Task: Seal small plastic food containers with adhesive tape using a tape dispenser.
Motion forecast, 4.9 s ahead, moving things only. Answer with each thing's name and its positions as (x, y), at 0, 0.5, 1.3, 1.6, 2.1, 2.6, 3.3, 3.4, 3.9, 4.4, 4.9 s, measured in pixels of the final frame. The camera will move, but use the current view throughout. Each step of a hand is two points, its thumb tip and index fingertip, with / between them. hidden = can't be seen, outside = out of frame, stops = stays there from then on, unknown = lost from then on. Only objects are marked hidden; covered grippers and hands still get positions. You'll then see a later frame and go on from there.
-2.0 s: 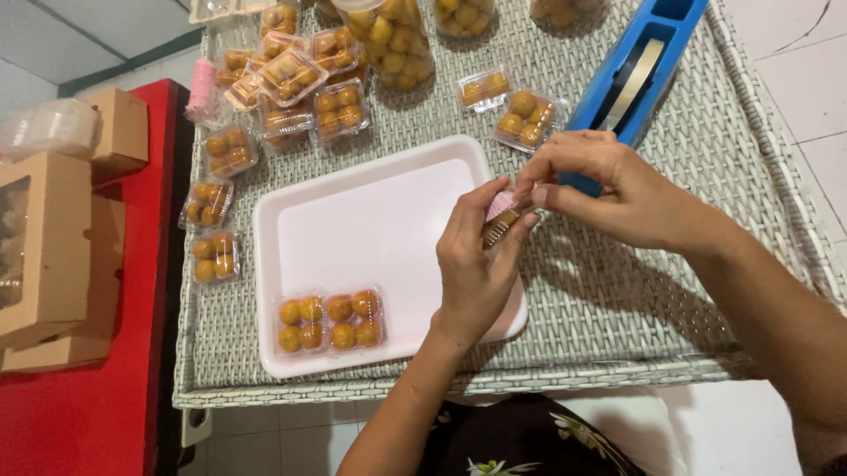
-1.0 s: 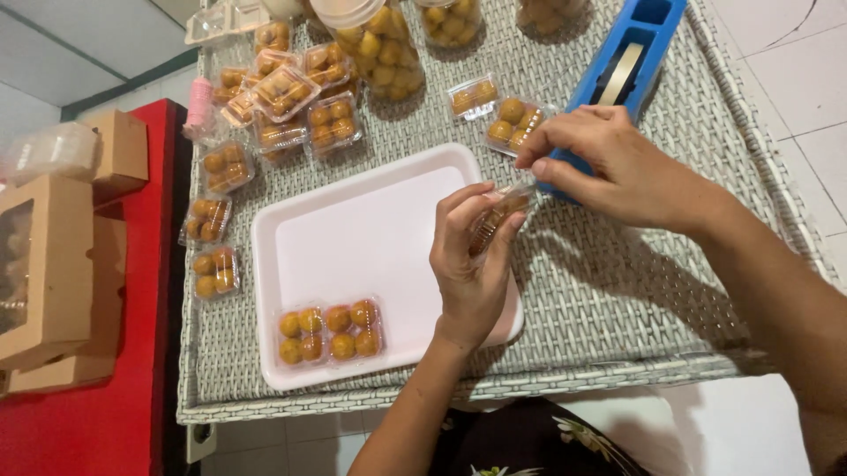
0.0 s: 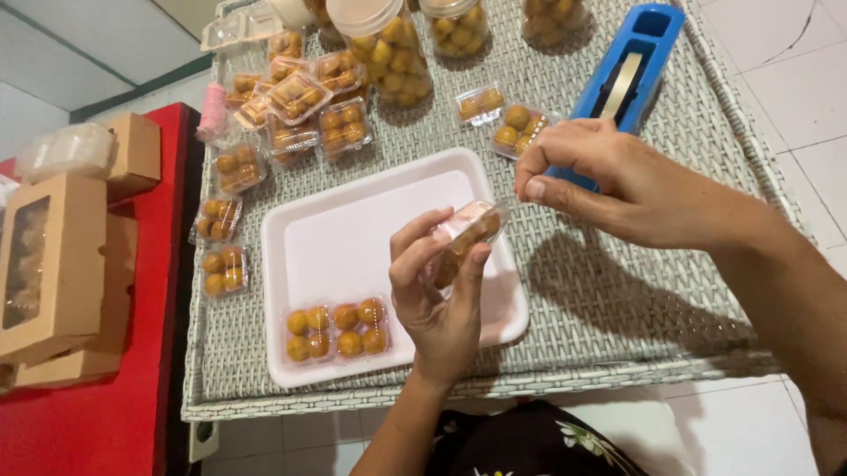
small clear plastic box of round cookies: (464, 242) (452, 254) (456, 251) (460, 243) (463, 246) (464, 248) (462, 256) (462, 261) (469, 258) (475, 255) (482, 252)
left hand: (479, 254)/(441, 243) (463, 267)/(430, 259) (465, 265)/(428, 262) (461, 265)/(423, 262) (462, 263)/(425, 260) (461, 264)/(426, 260) (468, 270)/(436, 256) (472, 272)/(440, 258) (526, 273)/(490, 257) (637, 262)/(613, 238) (474, 275)/(446, 261)
right hand: (528, 191)/(523, 205) (503, 214)/(497, 216) (492, 206)/(488, 213) (495, 207)/(491, 205) (500, 211)/(499, 200) (501, 213)/(496, 204) (480, 246)/(473, 224) (471, 252)/(469, 235) (461, 301)/(414, 267) (498, 244)/(485, 249) (533, 197)/(522, 201)

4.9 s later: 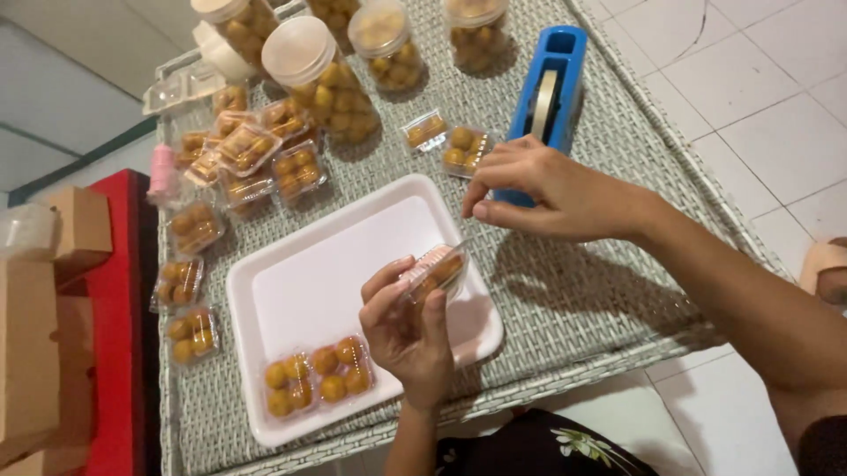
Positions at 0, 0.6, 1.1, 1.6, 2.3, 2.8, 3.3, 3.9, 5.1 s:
small clear plastic box of round cookies: (435, 274) (428, 267) (435, 268) (443, 274) (458, 284) (456, 277) (457, 281) (448, 281) (409, 305)
left hand: (432, 297)/(403, 287) (428, 289)/(398, 282) (441, 290)/(410, 287) (449, 290)/(427, 253) (475, 277)/(466, 249) (470, 271)/(445, 231) (469, 272)/(456, 234) (461, 273)/(444, 237) (433, 303)/(408, 292)
right hand: (475, 215)/(468, 220) (461, 229)/(460, 242) (462, 225)/(462, 241) (465, 231)/(469, 242) (459, 257)/(470, 261) (459, 249)/(452, 227) (472, 226)/(477, 229) (466, 236)/(477, 240) (419, 279)/(430, 281)

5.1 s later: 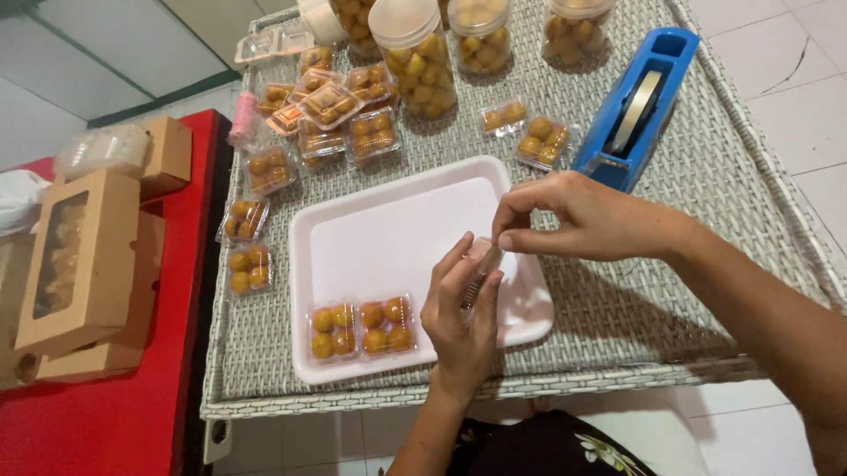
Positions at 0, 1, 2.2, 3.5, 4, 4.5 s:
small clear plastic box of round cookies: (479, 268) (484, 267) (504, 260) (497, 257) (500, 251) (498, 247)
left hand: (501, 271)/(480, 256) (510, 274)/(488, 259) (515, 287)/(492, 278) (480, 246)/(479, 243) (481, 246)/(477, 251) (475, 245)/(472, 249)
right hand: (495, 244)/(503, 249) (488, 259)/(507, 259) (532, 227)/(530, 233) (518, 221)/(523, 225) (522, 222)/(533, 226) (532, 217)/(522, 196)

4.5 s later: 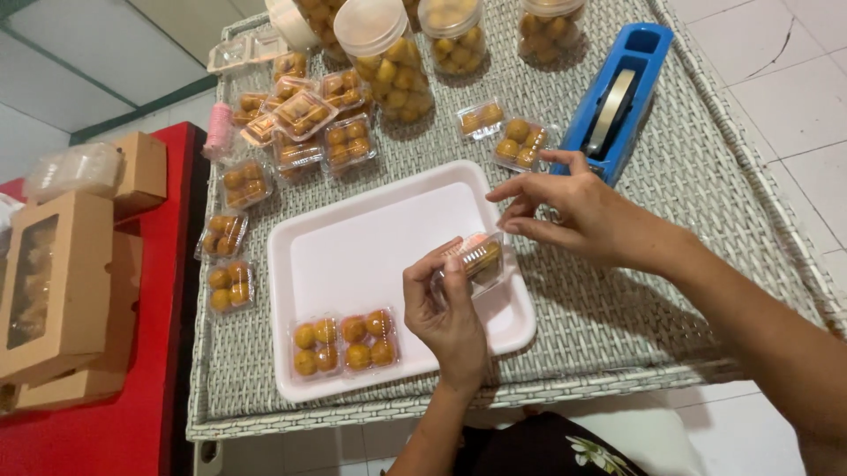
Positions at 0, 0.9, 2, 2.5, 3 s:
left hand: (450, 260)/(447, 264) (444, 277)/(456, 262) (453, 282)/(451, 275) (443, 268)/(442, 265) (439, 269)/(441, 266)
right hand: (507, 229)/(497, 207) (470, 263)/(486, 253) (523, 214)/(511, 212) (516, 225)/(509, 219) (498, 239)/(514, 228)

